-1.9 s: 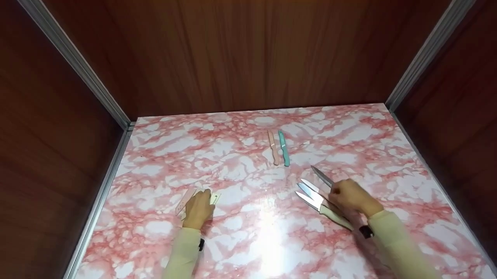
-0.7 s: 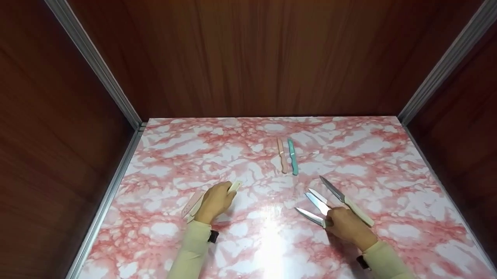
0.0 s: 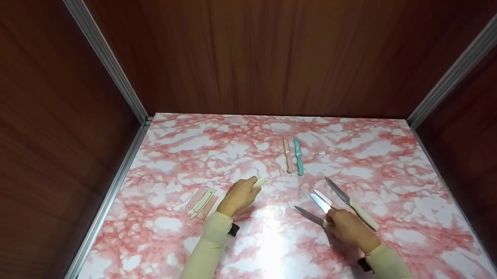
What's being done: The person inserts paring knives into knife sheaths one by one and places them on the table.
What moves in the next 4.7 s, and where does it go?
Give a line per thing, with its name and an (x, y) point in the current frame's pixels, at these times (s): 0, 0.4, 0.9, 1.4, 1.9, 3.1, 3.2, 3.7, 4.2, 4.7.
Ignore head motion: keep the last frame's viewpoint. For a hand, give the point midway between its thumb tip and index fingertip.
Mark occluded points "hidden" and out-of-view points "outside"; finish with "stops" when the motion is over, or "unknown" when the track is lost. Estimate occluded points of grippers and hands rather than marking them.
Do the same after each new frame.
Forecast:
cream-handled paring knife: (323, 223) (324, 198) (320, 188) (315, 185) (313, 187) (309, 191) (309, 191) (305, 191) stops
cream knife sheath: (257, 184) (264, 181) (268, 183) (271, 183) (274, 185) (276, 190) (277, 190) (278, 190) stops
left hand: (262, 186) (267, 184) (272, 185) (274, 186) (277, 187) (282, 192) stops
right hand: (330, 222) (328, 198) (325, 188) (320, 186) (319, 186) (315, 191) (316, 191) (314, 191) (310, 191) (310, 190)

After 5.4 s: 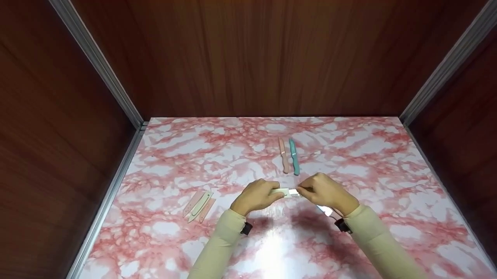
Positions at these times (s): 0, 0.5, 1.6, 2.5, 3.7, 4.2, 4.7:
cream-handled paring knife: (297, 191) (297, 191) (296, 192) (294, 190) (316, 170) (319, 162) (314, 159)
cream knife sheath: (279, 191) (278, 191) (283, 192) (282, 190) (298, 160) (307, 151) (306, 149)
left hand: (283, 194) (283, 193) (286, 194) (285, 192) (254, 192) (249, 196) (253, 201)
right hand: (304, 191) (303, 189) (301, 190) (299, 188) (319, 171) (322, 161) (318, 160)

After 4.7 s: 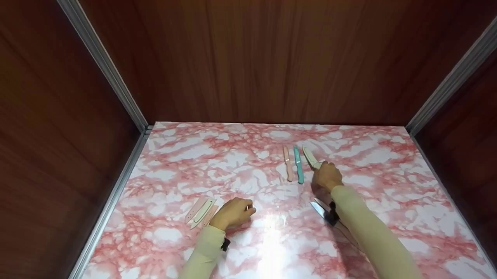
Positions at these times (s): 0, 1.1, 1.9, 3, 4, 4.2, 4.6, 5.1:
pink-handled wide-blade knife: (325, 217) (325, 217) (325, 217) (325, 217) (325, 217) (325, 217) (325, 217) (343, 229)
pink slotted knife sheath: (196, 208) (196, 208) hidden (197, 199) (198, 198) (198, 197) (204, 188) (228, 189)
left hand: (257, 209) (256, 210) (236, 202) (205, 195) (203, 199) (202, 199) (210, 189) (233, 192)
right hand: (323, 169) (314, 170) (336, 189) (348, 204) (349, 207) (349, 209) (346, 219) (347, 227)

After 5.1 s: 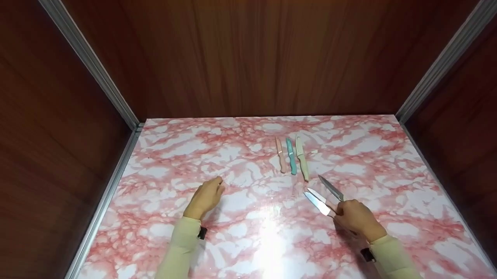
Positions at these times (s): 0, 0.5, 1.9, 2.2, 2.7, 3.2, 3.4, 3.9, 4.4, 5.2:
pink-handled wide-blade knife: (331, 214) (331, 214) (320, 201) (314, 195) (303, 190) (300, 189) (299, 189) (298, 188) (300, 192) (300, 195)
pink slotted knife sheath: (221, 182) (227, 185) (245, 181) (251, 181) (259, 185) (261, 187) (261, 188) (260, 188) (262, 192) (265, 194)
left hand: (226, 186) (231, 188) (250, 183) (256, 184) (265, 188) (266, 189) (266, 189) (265, 190) (264, 193) (271, 195)
right hand: (340, 214) (341, 215) (326, 202) (321, 196) (312, 190) (309, 189) (310, 189) (309, 191) (310, 193) (308, 195)

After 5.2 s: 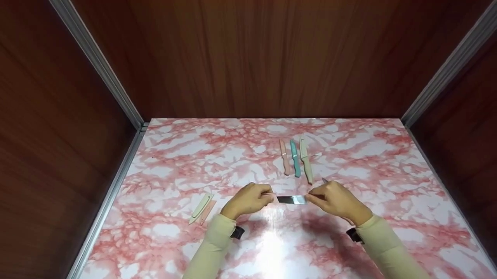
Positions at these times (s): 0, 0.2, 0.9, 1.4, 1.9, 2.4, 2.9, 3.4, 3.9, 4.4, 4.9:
pink-handled wide-blade knife: (307, 198) (305, 198) (303, 199) (300, 200) (297, 200) (296, 199) (295, 199) (295, 198) stops
pink slotted knife sheath: (269, 196) (270, 196) (273, 198) (276, 199) (279, 199) (279, 198) (278, 197) (280, 197) stops
left hand: (275, 197) (276, 197) (278, 198) (282, 199) (284, 200) (284, 199) (283, 198) (286, 198) stops
right hand: (313, 198) (311, 198) (309, 199) (307, 200) (305, 200) (303, 199) (304, 197) (302, 197) stops

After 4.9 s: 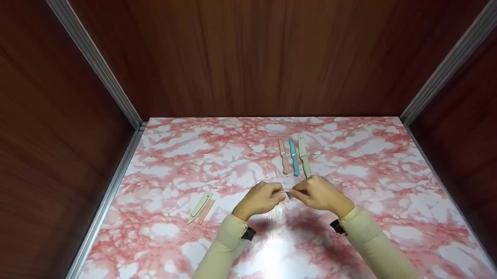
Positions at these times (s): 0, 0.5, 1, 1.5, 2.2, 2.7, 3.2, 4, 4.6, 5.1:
pink-handled wide-blade knife: (291, 194) (290, 192) (290, 192) (290, 191) (308, 176) (325, 163) (328, 160) (317, 158) stops
pink slotted knife sheath: (280, 194) (281, 192) (281, 192) (282, 191) (289, 178) (311, 157) (318, 152) (312, 148) stops
left hand: (286, 194) (288, 193) (288, 193) (289, 192) (266, 184) (252, 190) (244, 194) (241, 195) (238, 195) (220, 187)
right hand: (300, 193) (299, 193) (298, 193) (296, 192) (312, 176) (331, 163) (334, 160) (321, 160) (319, 163) (323, 159)

